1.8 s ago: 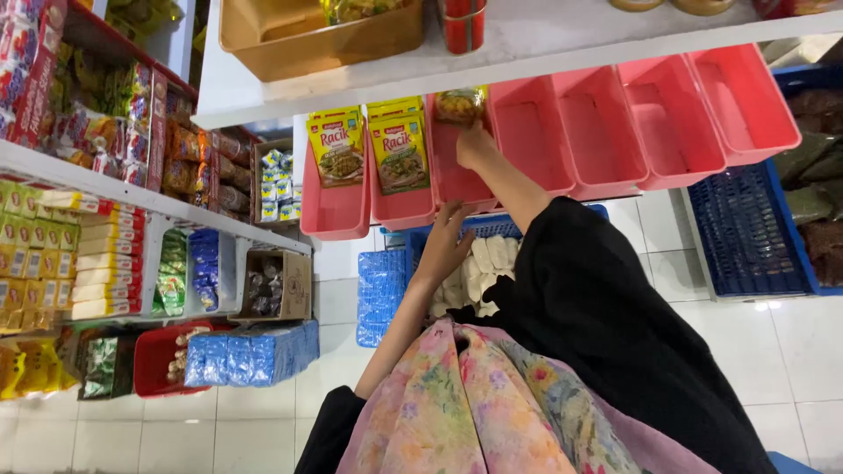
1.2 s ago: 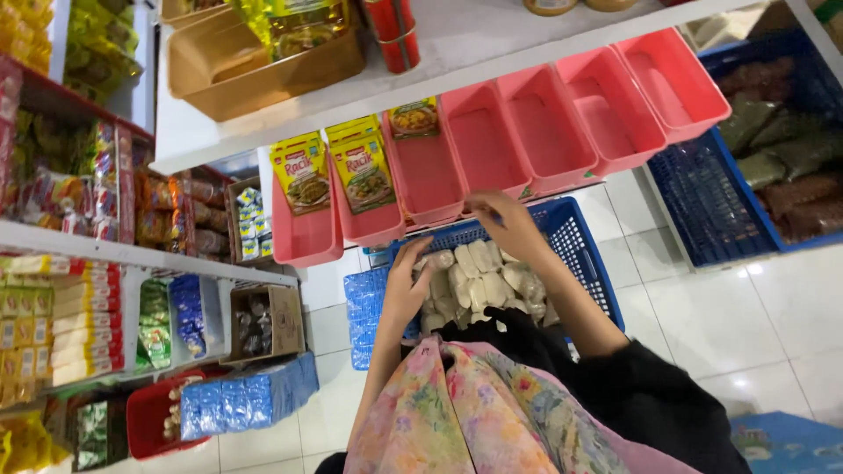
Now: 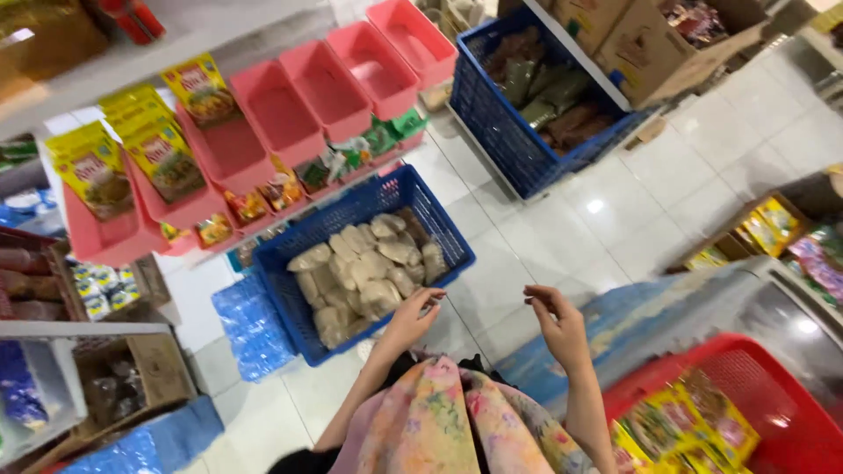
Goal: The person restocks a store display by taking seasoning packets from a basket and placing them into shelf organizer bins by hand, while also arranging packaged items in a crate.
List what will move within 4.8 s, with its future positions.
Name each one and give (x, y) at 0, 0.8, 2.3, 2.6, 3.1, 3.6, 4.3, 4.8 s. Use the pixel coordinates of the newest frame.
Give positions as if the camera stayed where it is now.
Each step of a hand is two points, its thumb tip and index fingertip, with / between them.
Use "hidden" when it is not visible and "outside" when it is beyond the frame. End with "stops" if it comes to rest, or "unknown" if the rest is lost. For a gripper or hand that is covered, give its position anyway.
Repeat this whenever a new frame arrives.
yellow Racik seasoning packet (sayur lodeh): hidden hidden hidden (747, 414) (614, 375) (505, 285) (368, 184) (346, 191)
left hand: (437, 309)/(441, 295) (677, 465)/(692, 459) (622, 435)/(631, 434) (687, 461)/(722, 451) (577, 392)/(594, 367) (472, 290)/(488, 284) (327, 200)/(356, 197) (336, 215)/(349, 213)
right hand: (534, 303)/(531, 291) outside (693, 445)/(695, 439) (755, 432)/(761, 426) (669, 359)/(681, 355) (559, 316)/(569, 284) (417, 211)/(433, 170) (380, 215)/(372, 190)

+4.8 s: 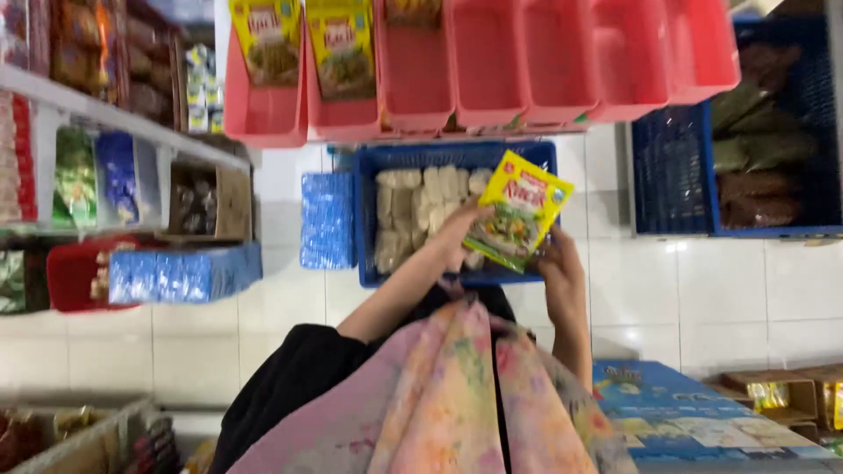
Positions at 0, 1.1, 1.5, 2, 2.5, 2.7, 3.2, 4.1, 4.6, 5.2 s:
yellow Racik seasoning packet (sayur lodeh): (518, 211) (345, 52) (343, 75) stops
left hand: (488, 222)/(498, 221) (342, 97)/(319, 65) (374, 123)/(365, 107) (469, 203)/(476, 187) (538, 321)/(556, 308) (544, 336)/(558, 324) outside outside outside outside
right hand: (543, 264)/(548, 230) (360, 87)/(355, 64) (404, 116)/(404, 87) (570, 300)/(578, 290) (605, 388)/(612, 378) (616, 449)/(622, 438) outside outside outside outside

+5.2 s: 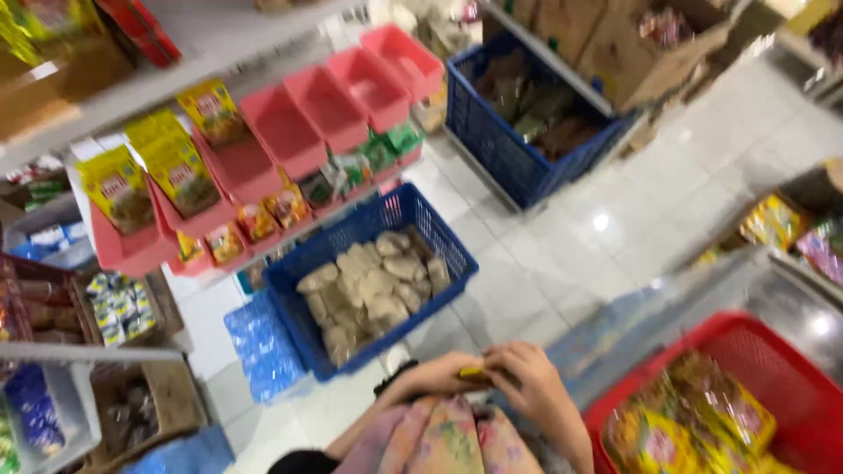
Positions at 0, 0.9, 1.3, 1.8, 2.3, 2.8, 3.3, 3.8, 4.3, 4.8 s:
yellow Racik seasoning packet (sayur asem): (474, 374) (388, 247) (375, 245) (406, 232) (378, 202) (319, 242) (329, 264) (356, 215) (279, 132) (221, 124)
left hand: (486, 390)/(490, 382) (386, 267)/(397, 262) (366, 264)/(387, 266) (400, 250)/(419, 248) (355, 215)/(381, 210) (326, 274)/(341, 258) (326, 278)/(344, 268) (351, 246)/(353, 239) (286, 196)/(270, 184) (282, 192)/(262, 181)
right hand: (493, 372)/(492, 363) (399, 262)/(395, 236) (401, 261)/(404, 240) (426, 254)/(434, 227) (441, 255)/(450, 231) (315, 291)/(299, 259) (383, 264)/(377, 264) (378, 225)/(375, 224) (305, 134)/(305, 133) (230, 130)/(227, 102)

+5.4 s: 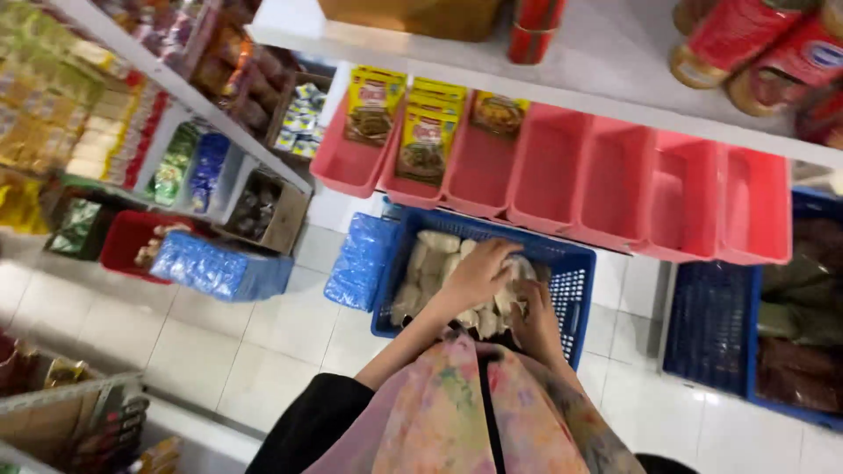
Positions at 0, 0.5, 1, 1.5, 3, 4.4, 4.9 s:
yellow Racik seasoning packet (sayur asem): hidden hidden outside outside hidden (552, 454) (570, 412)
left hand: (512, 279)/(517, 257) (531, 380)/(543, 367) outside outside outside (538, 446)/(546, 441) (561, 415)/(571, 410)
right hand: (514, 309)/(519, 288) (560, 407)/(568, 392) outside outside outside outside/(570, 468) (601, 435)/(614, 426)

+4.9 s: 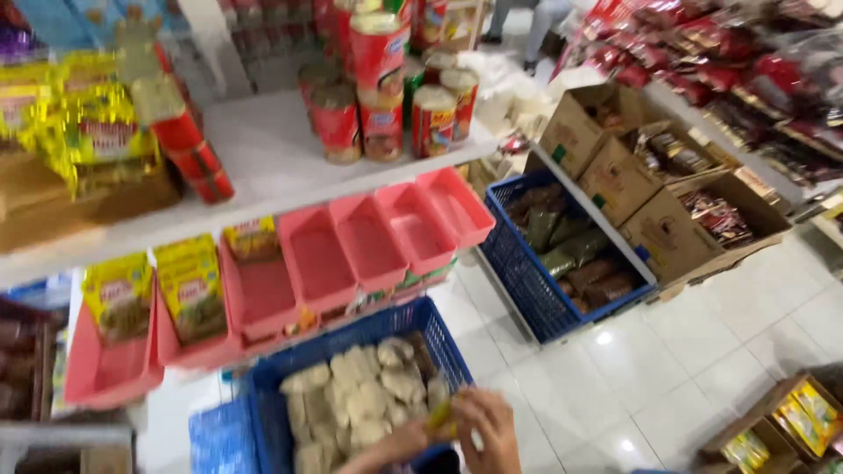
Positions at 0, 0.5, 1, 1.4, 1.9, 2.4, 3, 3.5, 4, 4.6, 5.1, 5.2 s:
yellow Racik seasoning packet (sayur asem): (441, 417) (456, 372) (395, 371) (352, 372) (365, 321) (311, 252) (256, 221) stops
left hand: (450, 427)/(457, 416) (447, 380)/(463, 378) (393, 386)/(405, 381) (356, 400)/(352, 376) (338, 360)/(333, 337) (284, 316)/(272, 298) (272, 351)/(240, 318) (336, 443)/(334, 415) (477, 457)/(485, 434) outside outside outside
right hand: (456, 416)/(454, 400) (464, 389)/(481, 354) (436, 412)/(440, 385) (390, 390)/(385, 365) (388, 369)/(387, 353) (337, 278)/(330, 265) (286, 279)/(288, 258) (481, 428)/(481, 414) outside outside outside outside

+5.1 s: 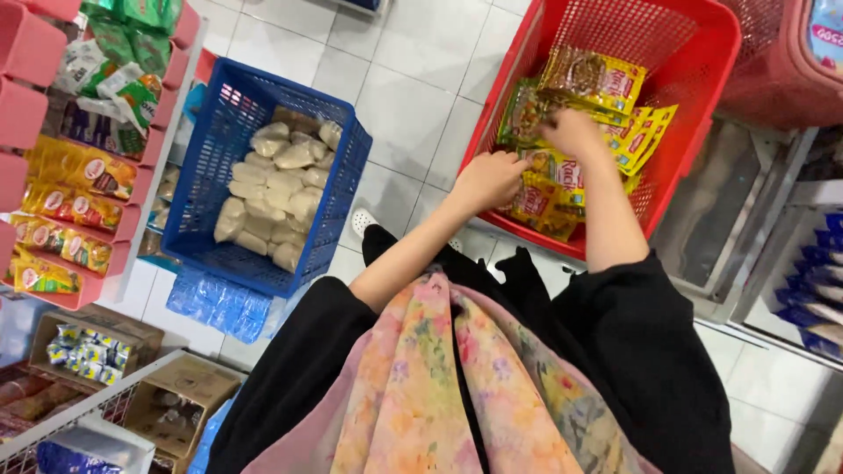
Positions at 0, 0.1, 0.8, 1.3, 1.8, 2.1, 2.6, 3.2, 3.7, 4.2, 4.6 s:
yellow Racik seasoning packet (sayur asem): (558, 171) (555, 178) (542, 105) (386, 196) (236, 105) (179, 90) (38, 78) outside outside outside outside
left hand: (515, 180)/(524, 167) (514, 181)/(524, 168) (518, 166)/(522, 130) (434, 195)/(453, 172) (319, 143)/(345, 130) (244, 121)/(262, 107) (175, 134)/(163, 115) (66, 106)/(47, 98) outside (33, 170)/outside outside
right hand: (542, 137)/(548, 127) (530, 161)/(541, 153) (561, 97)/(568, 85) (425, 174)/(410, 158) (301, 171)/(271, 130) (270, 85)/(265, 29) (174, 89)/(157, 63) (57, 40)/(19, 9) (5, 55)/outside outside outside

